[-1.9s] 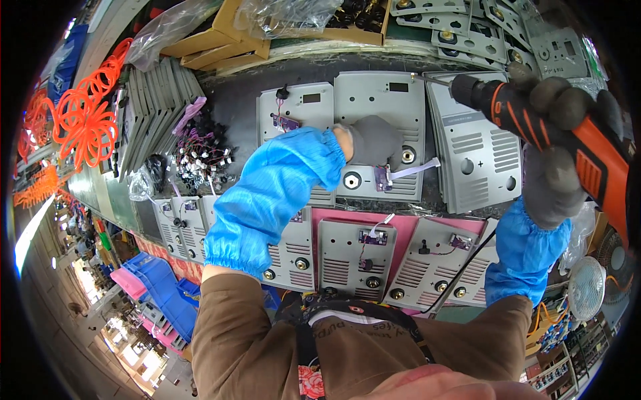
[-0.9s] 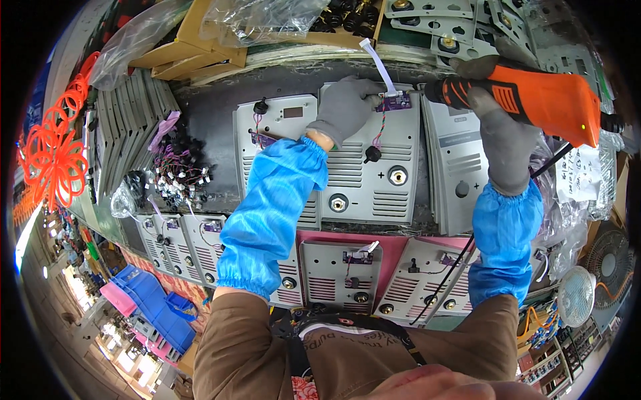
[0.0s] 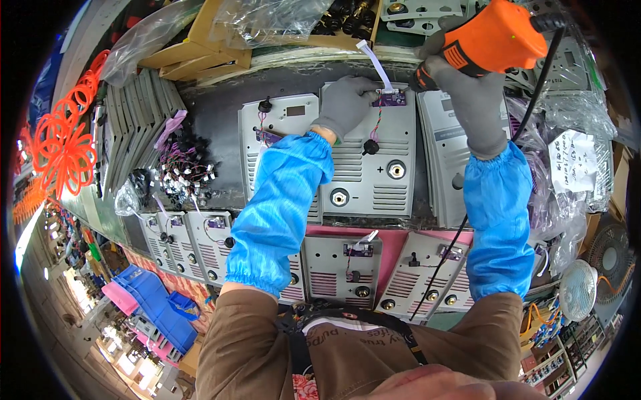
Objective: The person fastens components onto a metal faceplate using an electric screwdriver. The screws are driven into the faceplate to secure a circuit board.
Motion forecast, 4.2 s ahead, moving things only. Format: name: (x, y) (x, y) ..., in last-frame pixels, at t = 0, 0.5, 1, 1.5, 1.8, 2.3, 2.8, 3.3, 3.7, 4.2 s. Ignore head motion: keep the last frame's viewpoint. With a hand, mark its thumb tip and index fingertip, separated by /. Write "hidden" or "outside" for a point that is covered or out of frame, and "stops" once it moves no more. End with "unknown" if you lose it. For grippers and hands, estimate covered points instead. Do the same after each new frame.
orange and black electric screwdriver: (479, 48) (532, 197) (483, 250) (475, 241) (475, 236) (477, 231) (475, 124) (468, 114) (423, 62) (404, 48)
left hand: (376, 96)/(376, 88) (344, 114)/(354, 103) (359, 138)/(377, 140) (352, 130)/(370, 132) (357, 127)/(376, 140) (361, 128)/(375, 134) (382, 107)/(366, 73) (384, 112)/(366, 74) (373, 105)/(364, 75) (322, 165)/(334, 150)
right hand: (434, 62)/(437, 36) (486, 164)/(537, 124) (454, 268)/(537, 186) (439, 257)/(525, 180) (441, 254)/(524, 177) (446, 250)/(522, 180) (424, 111)/(456, 70) (426, 102)/(456, 63) (376, 83)/(380, 45) (370, 70)/(371, 47)

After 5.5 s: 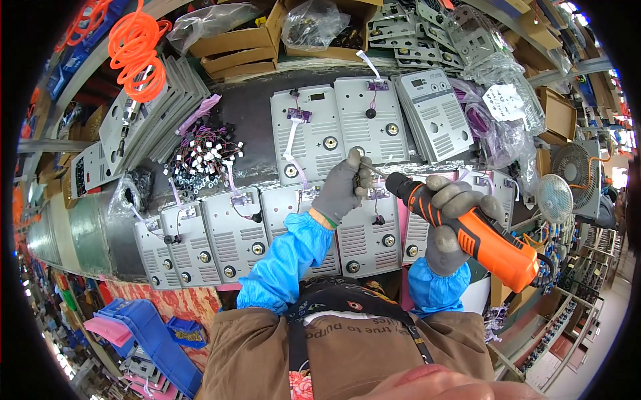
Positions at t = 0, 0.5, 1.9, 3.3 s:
orange and black electric screwdriver: (466, 226) (443, 217) (444, 173) (409, 87)
purple circuit board with ribbon cable and knob: (298, 115) (298, 115) (286, 100) (319, 91)
left hand: (354, 152)/(370, 165) (344, 144)/(357, 159) (281, 119)/(273, 105) (316, 94)/(312, 93)
right hand: (435, 242)/(495, 193) (423, 244)/(486, 178) (433, 195)/(469, 144) (386, 88)/(404, 59)

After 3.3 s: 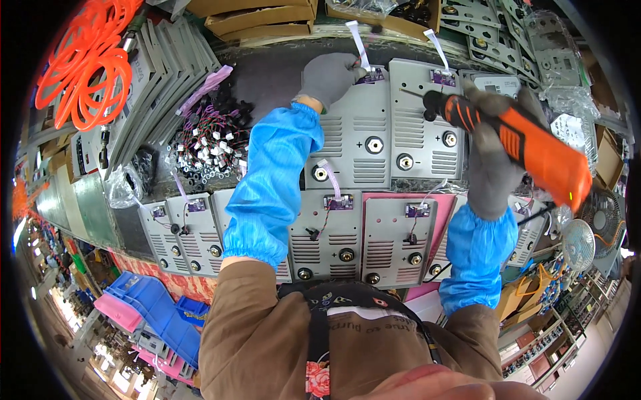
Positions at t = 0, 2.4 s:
orange and black electric screwdriver: (511, 140) (454, 210)
purple circuit board with ribbon cable and knob: (369, 75) (449, 94)
left hand: (362, 72)/(355, 69) (332, 127)/(346, 121)
right hand: (481, 127)/(515, 92) (399, 210)/(435, 160)

